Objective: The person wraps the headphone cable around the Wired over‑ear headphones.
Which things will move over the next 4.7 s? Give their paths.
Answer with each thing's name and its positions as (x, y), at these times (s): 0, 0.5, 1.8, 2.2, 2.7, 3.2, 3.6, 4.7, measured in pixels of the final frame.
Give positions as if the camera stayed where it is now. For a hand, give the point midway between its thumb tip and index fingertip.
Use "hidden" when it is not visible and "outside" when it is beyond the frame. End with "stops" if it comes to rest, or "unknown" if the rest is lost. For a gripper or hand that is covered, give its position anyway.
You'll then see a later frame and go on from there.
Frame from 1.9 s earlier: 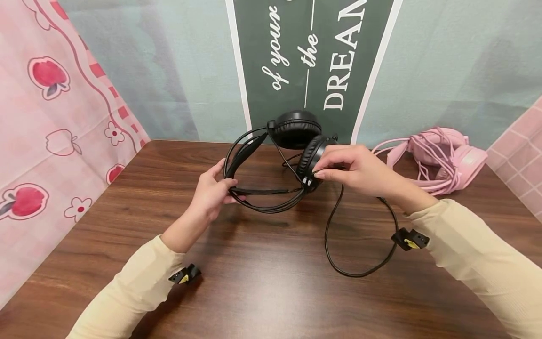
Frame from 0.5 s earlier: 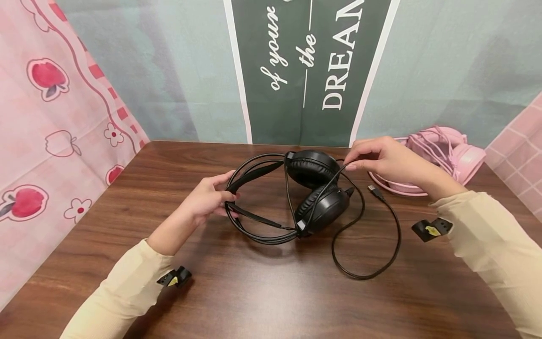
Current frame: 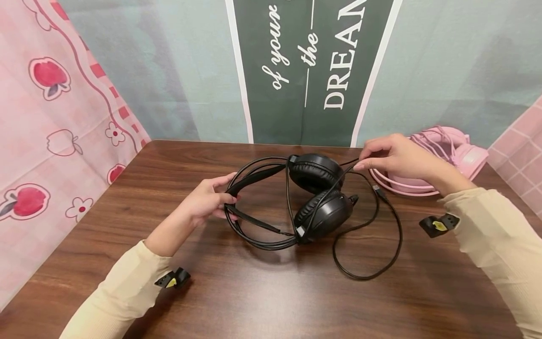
black wired over-ear headphones: (296, 199) (289, 194) (302, 215) (306, 218) (306, 219) (300, 199) (295, 194) (274, 154)
left hand: (241, 187) (234, 185) (250, 195) (254, 194) (254, 193) (247, 186) (242, 184) (221, 170)
right hand: (366, 168) (379, 157) (372, 118) (356, 125) (343, 148) (356, 155) (368, 153) (390, 156)

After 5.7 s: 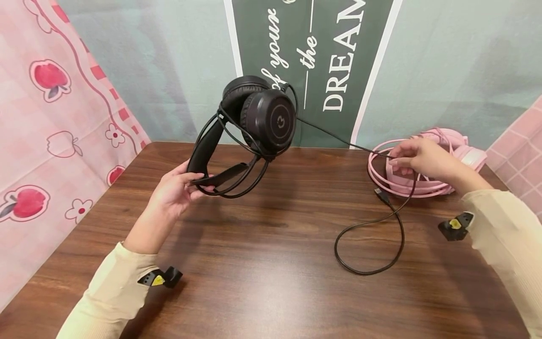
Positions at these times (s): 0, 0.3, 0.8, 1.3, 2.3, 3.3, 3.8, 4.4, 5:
black wired over-ear headphones: (248, 135) (249, 135) (256, 135) (268, 143) (282, 156) (292, 183) (292, 192) (292, 193) (295, 198)
left hand: (206, 165) (207, 166) (217, 165) (226, 166) (233, 171) (238, 183) (239, 187) stops
right hand: (400, 163) (386, 170) (363, 180) (349, 185) (331, 174) (349, 158) (364, 138) (371, 132) (372, 133)

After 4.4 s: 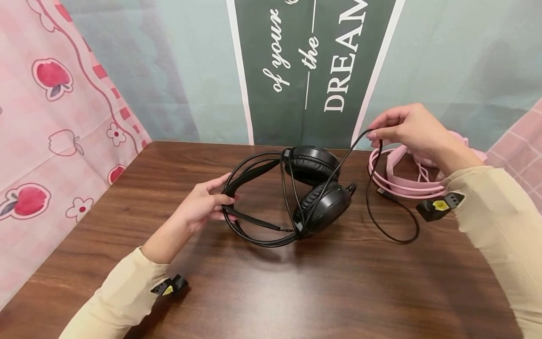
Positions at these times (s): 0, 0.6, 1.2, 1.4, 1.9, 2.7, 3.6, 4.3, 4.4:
black wired over-ear headphones: (293, 193) (296, 197) (301, 206) (304, 210) (311, 215) (315, 220) (311, 206) (301, 179) (295, 174)
left hand: (238, 188) (241, 190) (246, 193) (251, 194) (258, 196) (262, 199) (257, 193) (244, 183) (240, 181)
right hand: (373, 133) (374, 133) (367, 136) (358, 134) (346, 128) (343, 130) (358, 155) (372, 161) (373, 162)

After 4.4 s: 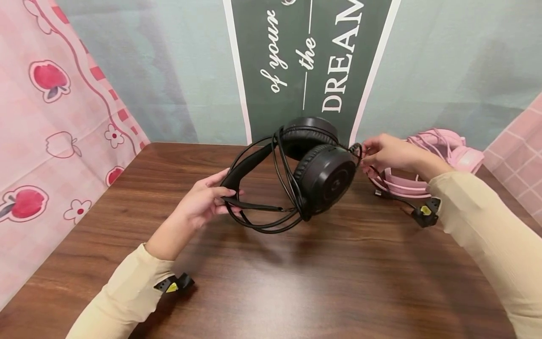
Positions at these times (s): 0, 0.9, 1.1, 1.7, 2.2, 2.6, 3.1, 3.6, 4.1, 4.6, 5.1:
black wired over-ear headphones: (293, 174) (256, 155) (261, 155) (262, 151) (256, 148) (263, 151) (277, 156) (285, 161) (291, 164) (291, 167) (294, 172)
left hand: (237, 182) (208, 173) (212, 171) (214, 169) (208, 169) (216, 171) (229, 174) (236, 176) (241, 175) (241, 178) (245, 182)
right hand: (371, 162) (384, 165) (382, 177) (379, 192) (385, 192) (371, 201) (358, 208) (344, 208) (337, 204) (337, 189) (341, 171)

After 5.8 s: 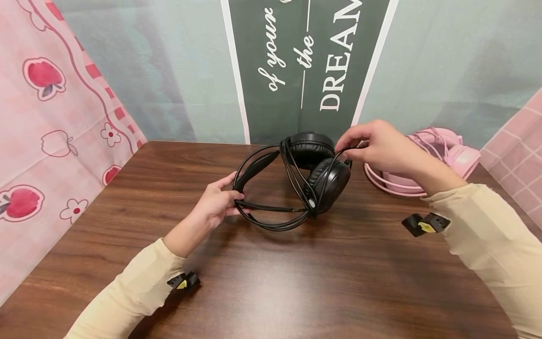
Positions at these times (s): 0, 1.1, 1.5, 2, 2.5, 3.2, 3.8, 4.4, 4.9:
black wired over-ear headphones: (296, 179) (310, 199) (312, 200) (310, 201) (310, 201) (308, 201) (308, 199) (311, 183) (322, 164)
left hand: (246, 185) (262, 190) (264, 191) (265, 192) (265, 194) (267, 194) (263, 191) stops
right hand: (347, 153) (337, 161) (333, 159) (342, 159) (354, 184) (356, 203) (352, 201) (349, 183) (352, 162)

